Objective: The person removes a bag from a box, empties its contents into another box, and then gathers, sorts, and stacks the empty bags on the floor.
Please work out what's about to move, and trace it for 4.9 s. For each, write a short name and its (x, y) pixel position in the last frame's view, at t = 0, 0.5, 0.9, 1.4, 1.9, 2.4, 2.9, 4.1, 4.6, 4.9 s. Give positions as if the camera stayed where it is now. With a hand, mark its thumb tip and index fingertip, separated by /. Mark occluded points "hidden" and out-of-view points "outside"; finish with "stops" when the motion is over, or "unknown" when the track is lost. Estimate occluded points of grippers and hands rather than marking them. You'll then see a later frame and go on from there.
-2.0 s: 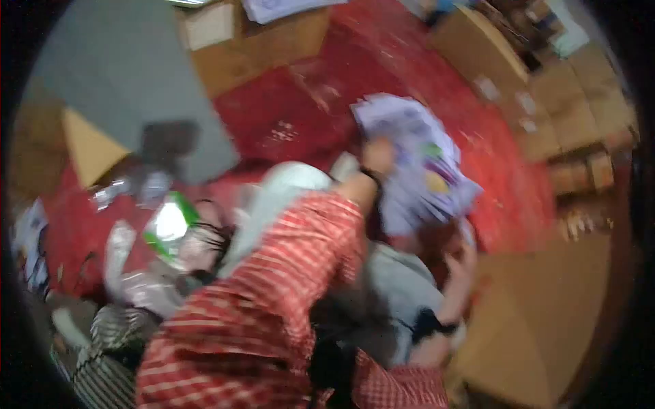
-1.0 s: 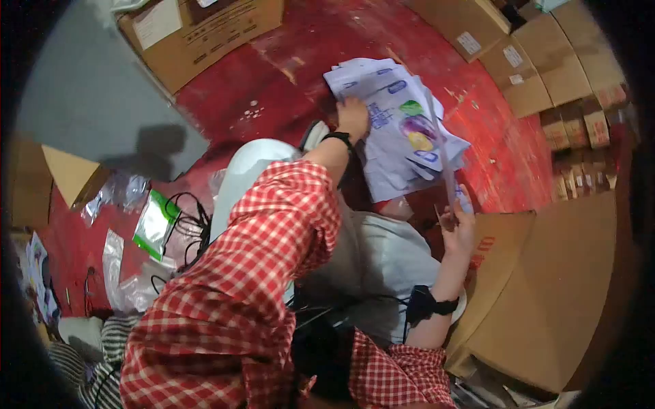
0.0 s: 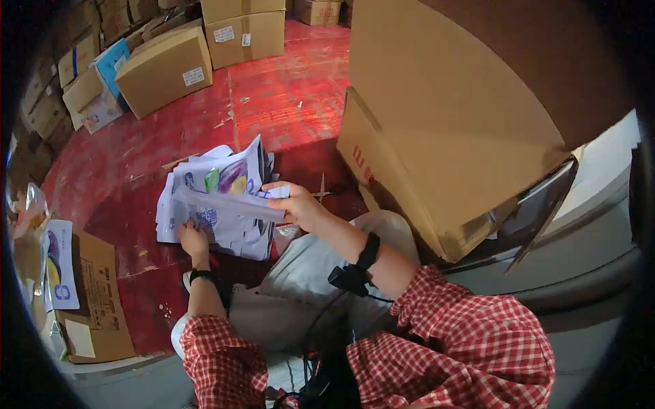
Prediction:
purple bag top strip: (230, 204) (248, 306) (257, 274) (292, 203) hidden hidden hidden hidden hidden hidden
purple plum bag: (217, 184) (177, 155) (205, 134) (240, 134) (267, 131) (209, 172) (207, 194) (207, 194) hidden hidden
purple plum bag: (58, 264) (58, 264) (58, 264) (58, 264) (58, 264) (58, 264) (56, 265) (114, 210) (218, 198) (218, 198)
left hand: (201, 227)/(194, 224) (157, 188)/(154, 189) (199, 194)/(193, 193) (222, 206)/(219, 198) (236, 207)/(233, 199) (128, 206)/(125, 203) (62, 293)/(68, 298) (138, 247)/(123, 235) (268, 226)/(282, 225) (231, 214)/(242, 207)
right hand: (267, 202)/(263, 188) outside (356, 334)/(364, 343) (353, 205)/(355, 187) (278, 189)/(293, 132) (270, 207)/(263, 176) (269, 230)/(262, 215) (276, 235)/(269, 225) (283, 214)/(280, 196) (284, 198)/(281, 180)

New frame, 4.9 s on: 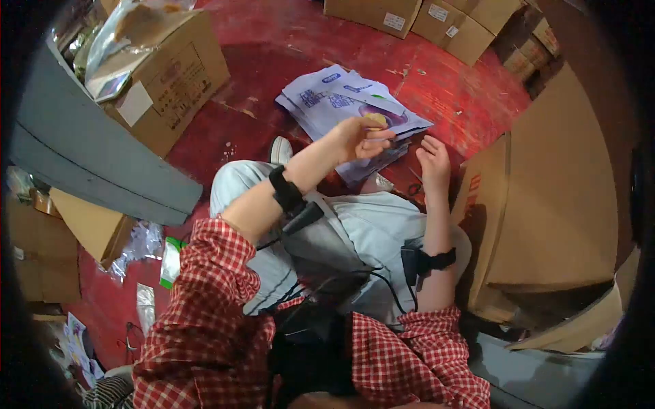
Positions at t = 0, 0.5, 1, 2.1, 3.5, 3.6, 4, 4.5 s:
purple plum bag: (358, 107) (356, 108) (357, 109) (399, 73) (384, 133) (380, 130) (373, 131) (368, 131)
purple bag top strip: hidden hidden hidden (459, 53) (436, 97) (436, 96) (461, 101) (461, 103)
left hand: (376, 121)/(385, 126) (323, 113)/(325, 116) (322, 111)/(324, 113) (349, 96)/(346, 87) (353, 95)/(351, 93) (349, 95)/(347, 93) (348, 93)/(346, 93) (340, 91)/(343, 88)
right hand: (419, 149)/(426, 136) (384, 118)/(382, 103) (386, 117)/(380, 104) (452, 87)/(447, 85) (434, 106)/(437, 113) (430, 106)/(432, 113) (444, 100)/(448, 105) (435, 105)/(441, 113)

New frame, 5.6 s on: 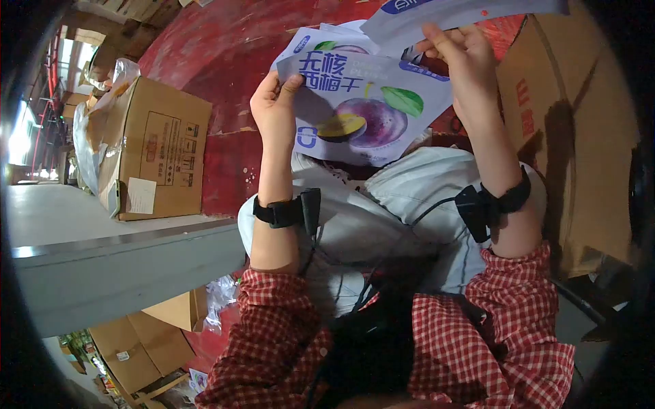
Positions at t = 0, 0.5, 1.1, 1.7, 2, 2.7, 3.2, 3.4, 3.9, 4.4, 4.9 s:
purple plum bag: (360, 107) (358, 107) (352, 103) (339, 94) (341, 99) (341, 105) (340, 106) (337, 106) (347, 143) (352, 147) (352, 149)
purple bag top strip: (455, 14) (452, 14) (454, 12) (317, 156) (318, 158) (305, 135) (296, 131) (296, 127) (282, 149) (278, 108) (318, 65)
left hand: (299, 76)/(300, 69) (299, 76)/(298, 74) (288, 76)/(289, 74) (281, 78)/(276, 92) (282, 76)/(275, 93) (286, 79)/(289, 75) (286, 78)/(288, 74) (287, 78)/(288, 74) (337, 97)/(347, 79) (336, 98)/(331, 91) (327, 103)/(323, 91)
right hand: (427, 26)/(437, 35) (417, 27)/(418, 34) (409, 38)/(417, 34) (374, 90)/(361, 81) (369, 92)/(361, 88) (379, 90)/(372, 85) (364, 98)/(363, 91) (366, 93)/(365, 88) (351, 115)/(355, 102) (363, 107)/(364, 95) (364, 118)/(369, 106)

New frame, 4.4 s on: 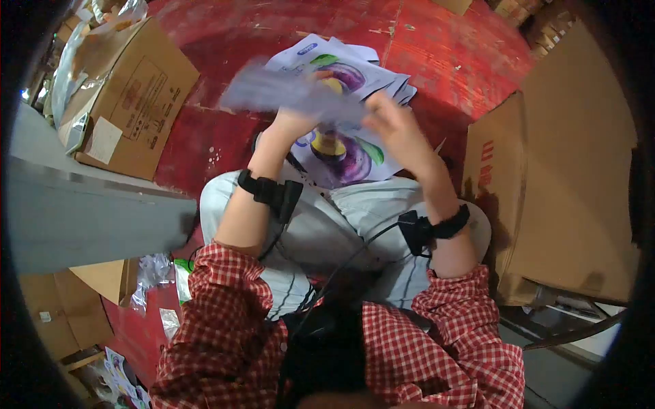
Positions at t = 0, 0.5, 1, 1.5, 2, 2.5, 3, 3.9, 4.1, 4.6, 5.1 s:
stack of purple plum bags: (343, 74) (343, 74) (343, 74) (343, 74) (343, 74) (343, 74) (343, 74) (318, 93) (323, 97) (328, 113) (333, 112)
purple plum bag: (340, 151) (335, 154) (337, 154) (337, 158) (333, 152) (348, 110) (339, 73) (320, 86) (322, 87) (325, 95) (331, 93)
purple bag top strip: (292, 94) (334, 71) (342, 88) (357, 113) (351, 119) hidden hidden hidden hidden hidden hidden
purple bag top strip: hidden hidden hidden hidden hidden hidden hidden (324, 49) (324, 49) (364, 62) (400, 51)
left hand: (337, 106)/(335, 98) (328, 107)/(327, 95) (334, 106)/(334, 96) (331, 110)/(335, 94) (306, 126)/(319, 115) (288, 60)/(283, 57) (270, 57)/(264, 57) (291, 88)/(283, 99) (298, 89)/(293, 97) (294, 103)/(282, 110) (298, 98)/(284, 102)
right hand: (366, 120)/(370, 111) (357, 131)/(362, 122) (360, 116)/(369, 106) (363, 125)/(374, 107) (387, 123)/(381, 109) (460, 82)/(466, 58) (478, 85)/(487, 84) (353, 78)/(359, 64) (363, 95)/(364, 86) (381, 76)/(380, 58) (422, 44)/(419, 39)

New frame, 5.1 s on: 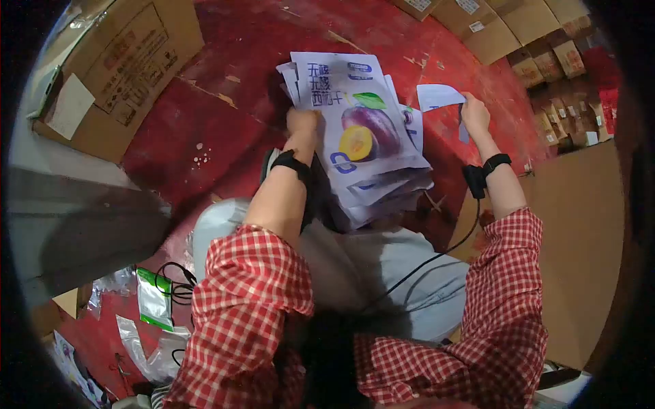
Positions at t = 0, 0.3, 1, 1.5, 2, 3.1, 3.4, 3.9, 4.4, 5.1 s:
stack of purple plum bags: (358, 143) (356, 142) (356, 140) (362, 148) (356, 147) (416, 70) (402, 79) (401, 91) (353, 101) (340, 102)
purple plum bag: (411, 128) (411, 128) (435, 124) (363, 118) (360, 118) (407, 83) (387, 97) (380, 113) (365, 120) (353, 112)
left hand: (318, 113)/(299, 110) (315, 114)/(301, 111) (314, 114)/(302, 113) (304, 101)/(304, 109) (299, 91)/(295, 111) (380, 54)/(372, 37) (367, 65)/(348, 37) (367, 51)/(361, 39) (307, 77)/(298, 80) (309, 86)/(308, 89)
right hand: (466, 102)/(463, 94) (458, 111)/(472, 99) (464, 109)/(470, 105) (367, 117)/(360, 98) (392, 126)/(404, 108) (435, 97)/(440, 82) (434, 109)/(433, 99) (441, 103)/(453, 95) (424, 146)/(434, 118) (367, 153)/(388, 127)

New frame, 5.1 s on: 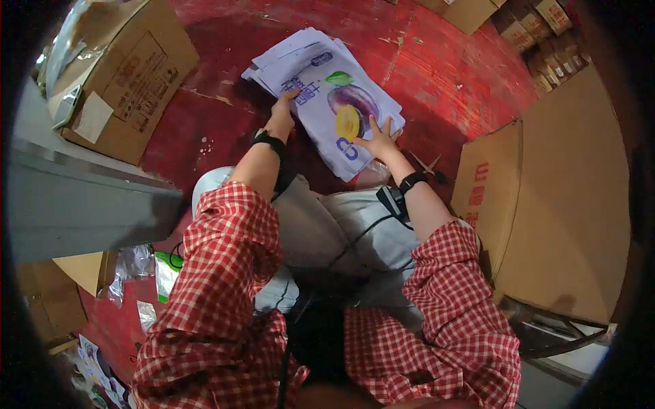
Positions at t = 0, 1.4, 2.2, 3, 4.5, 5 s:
stack of purple plum bags: (327, 100) (345, 13) (344, 38) (297, 90) (358, 46) (436, 58)
purple plum bag: (338, 107) (363, 39) (336, 46) (298, 106) (308, 107) (308, 107)
left hand: (297, 89)/(299, 92) (292, 28)/(308, 26) (399, 71)/(430, 19) (377, 117)/(405, 82) (281, 46)/(305, 35) (356, 36)/(366, 32)
right hand: (353, 142)/(372, 117) (424, 76)/(440, 67) (399, 84)/(410, 77) (360, 110)/(368, 102) (430, 80)/(425, 74) (456, 107)/(449, 101)

